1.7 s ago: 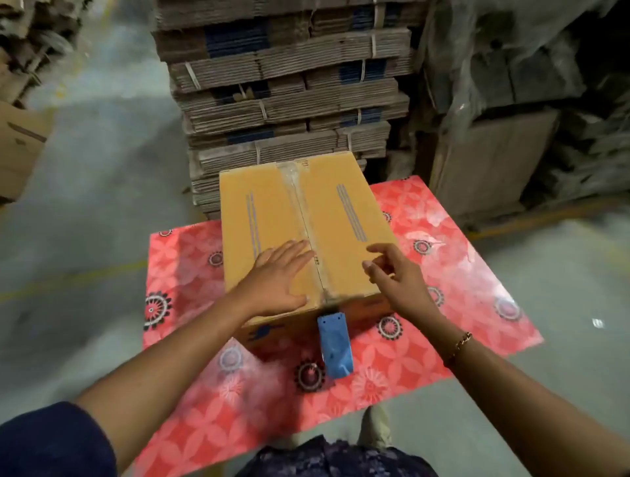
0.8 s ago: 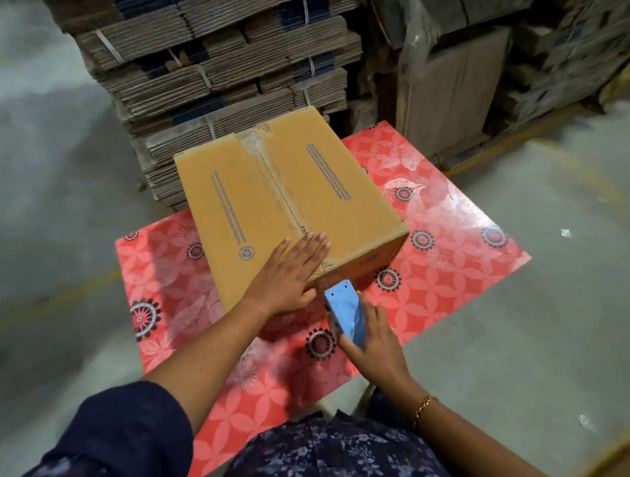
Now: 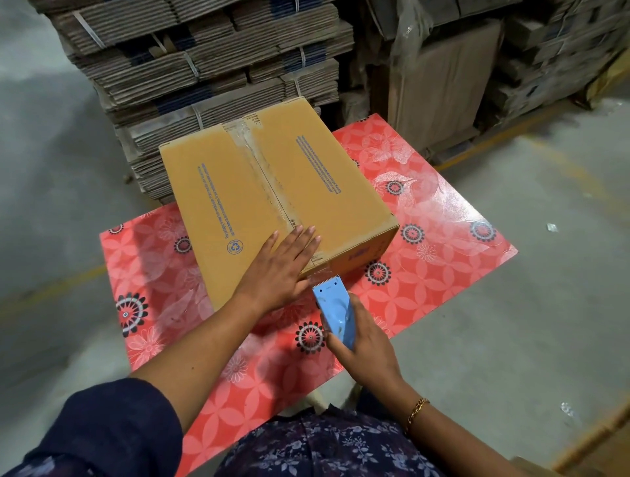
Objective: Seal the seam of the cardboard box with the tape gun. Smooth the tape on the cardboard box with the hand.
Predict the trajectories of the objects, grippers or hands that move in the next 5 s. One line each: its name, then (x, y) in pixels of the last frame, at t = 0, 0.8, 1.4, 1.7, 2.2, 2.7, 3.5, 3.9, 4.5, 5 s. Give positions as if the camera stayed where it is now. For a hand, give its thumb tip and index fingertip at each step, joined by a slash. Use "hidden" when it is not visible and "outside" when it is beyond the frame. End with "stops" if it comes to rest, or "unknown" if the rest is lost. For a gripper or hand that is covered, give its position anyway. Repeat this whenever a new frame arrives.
blue tape gun with tape roll: (336, 311) (337, 308) (337, 330) (334, 332) (356, 318) stops
right hand: (324, 332)/(349, 291) (333, 325)/(355, 281) (349, 350)/(345, 318) (360, 338)/(338, 325) (345, 266)/(341, 273) (348, 286)/(342, 289) (327, 272)/(328, 281) (326, 272)/(326, 280) (326, 270)/(328, 276) (361, 247)/(365, 253)

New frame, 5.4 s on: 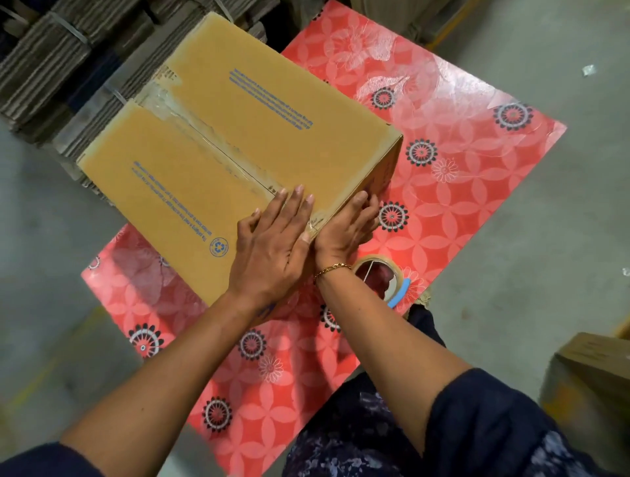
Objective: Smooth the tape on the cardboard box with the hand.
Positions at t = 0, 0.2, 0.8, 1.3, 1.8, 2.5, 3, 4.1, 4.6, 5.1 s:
brown cardboard box: (242, 157) (242, 157) (242, 157) (242, 157) (242, 157) (242, 157) (242, 157) (237, 168) (151, 206) (146, 250)
left hand: (302, 234)/(310, 195) (301, 232)/(308, 194) (300, 229)/(305, 191) (299, 228)/(304, 191) (299, 230)/(303, 194) (302, 228)/(299, 188) (325, 235)/(294, 192) (210, 272)/(213, 274) (140, 326)/(142, 325) (127, 348)/(132, 351)
right hand: (363, 197)/(371, 194) (362, 195)/(363, 191) (364, 203)/(362, 201) (357, 204)/(353, 201) (361, 198)/(350, 206) (368, 197)/(358, 203) (330, 214)/(301, 161) (323, 128)/(330, 113) (263, 182)/(263, 158) (248, 211)/(270, 184)

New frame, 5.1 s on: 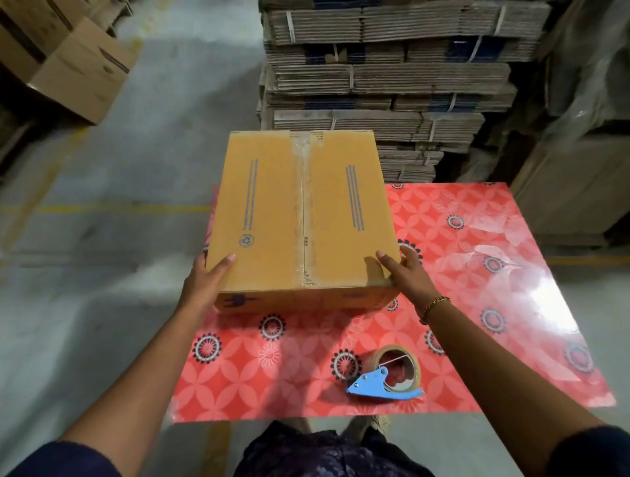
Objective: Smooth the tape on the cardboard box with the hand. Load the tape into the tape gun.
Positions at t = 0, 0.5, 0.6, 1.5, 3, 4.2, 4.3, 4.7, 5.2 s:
blue tape gun with tape roll: (387, 377) (387, 377) (400, 377) (507, 267) (416, 181) (373, 242) (374, 242) (381, 242) (381, 242)
left hand: (236, 254)/(221, 257) (381, 359)/(361, 359) (373, 352)/(359, 359) (457, 249)/(497, 266) (390, 163)/(428, 188) (345, 243)/(338, 231) (345, 240)/(340, 231) (363, 311)/(371, 292) (378, 293)/(377, 294)
right hand: (376, 250)/(391, 247) (421, 368)/(427, 370) (412, 370)/(419, 372) (479, 226)/(472, 192) (450, 243)/(440, 246) (394, 304)/(398, 308) (394, 304)/(397, 308) (395, 303)/(400, 305) (407, 308)/(424, 267)

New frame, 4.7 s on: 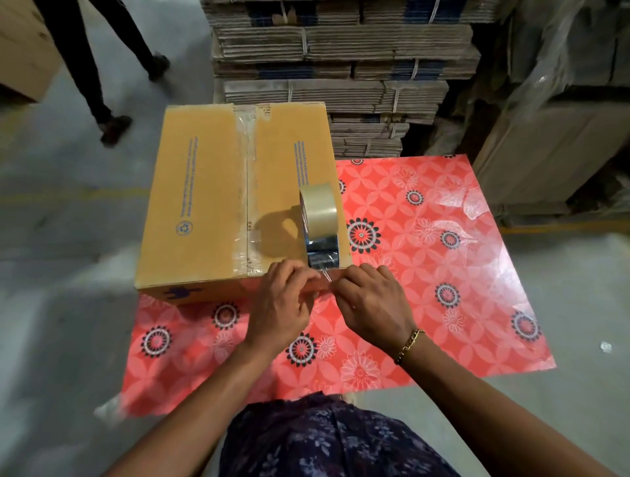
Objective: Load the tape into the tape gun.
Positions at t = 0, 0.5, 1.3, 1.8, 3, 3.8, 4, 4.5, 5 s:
left hand: (308, 297)/(315, 278) (320, 279)/(319, 280) (319, 282)/(317, 280) (316, 275)/(305, 277) (335, 273)/(340, 275) (333, 272)/(334, 281) (331, 270)/(332, 285) (318, 275)/(316, 298) (293, 223)/(303, 217)
right hand: (338, 288)/(343, 290) (350, 293)/(365, 250) (340, 278)/(340, 280) (351, 270)/(348, 277) (343, 274)/(344, 287) (341, 268)/(341, 282) (340, 266)/(343, 288) (340, 268)/(340, 280) (356, 211)/(342, 215)

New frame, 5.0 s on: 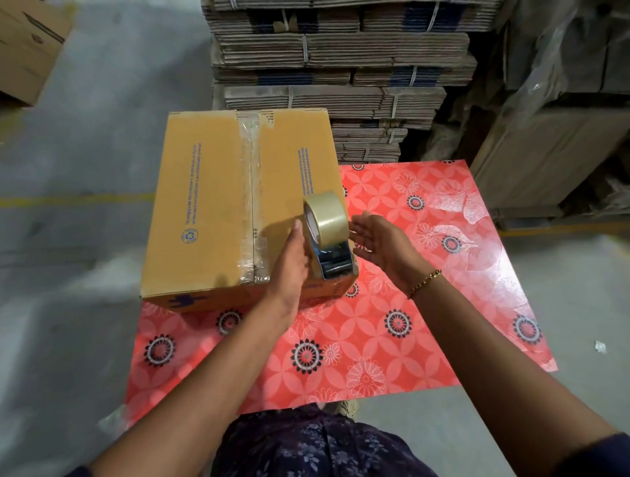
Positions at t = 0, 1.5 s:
blue tape gun with tape roll: (329, 234) (446, 245)
left hand: (302, 231)/(310, 225) (448, 246)/(433, 245)
right hand: (362, 218)/(348, 222) (467, 238)/(457, 234)

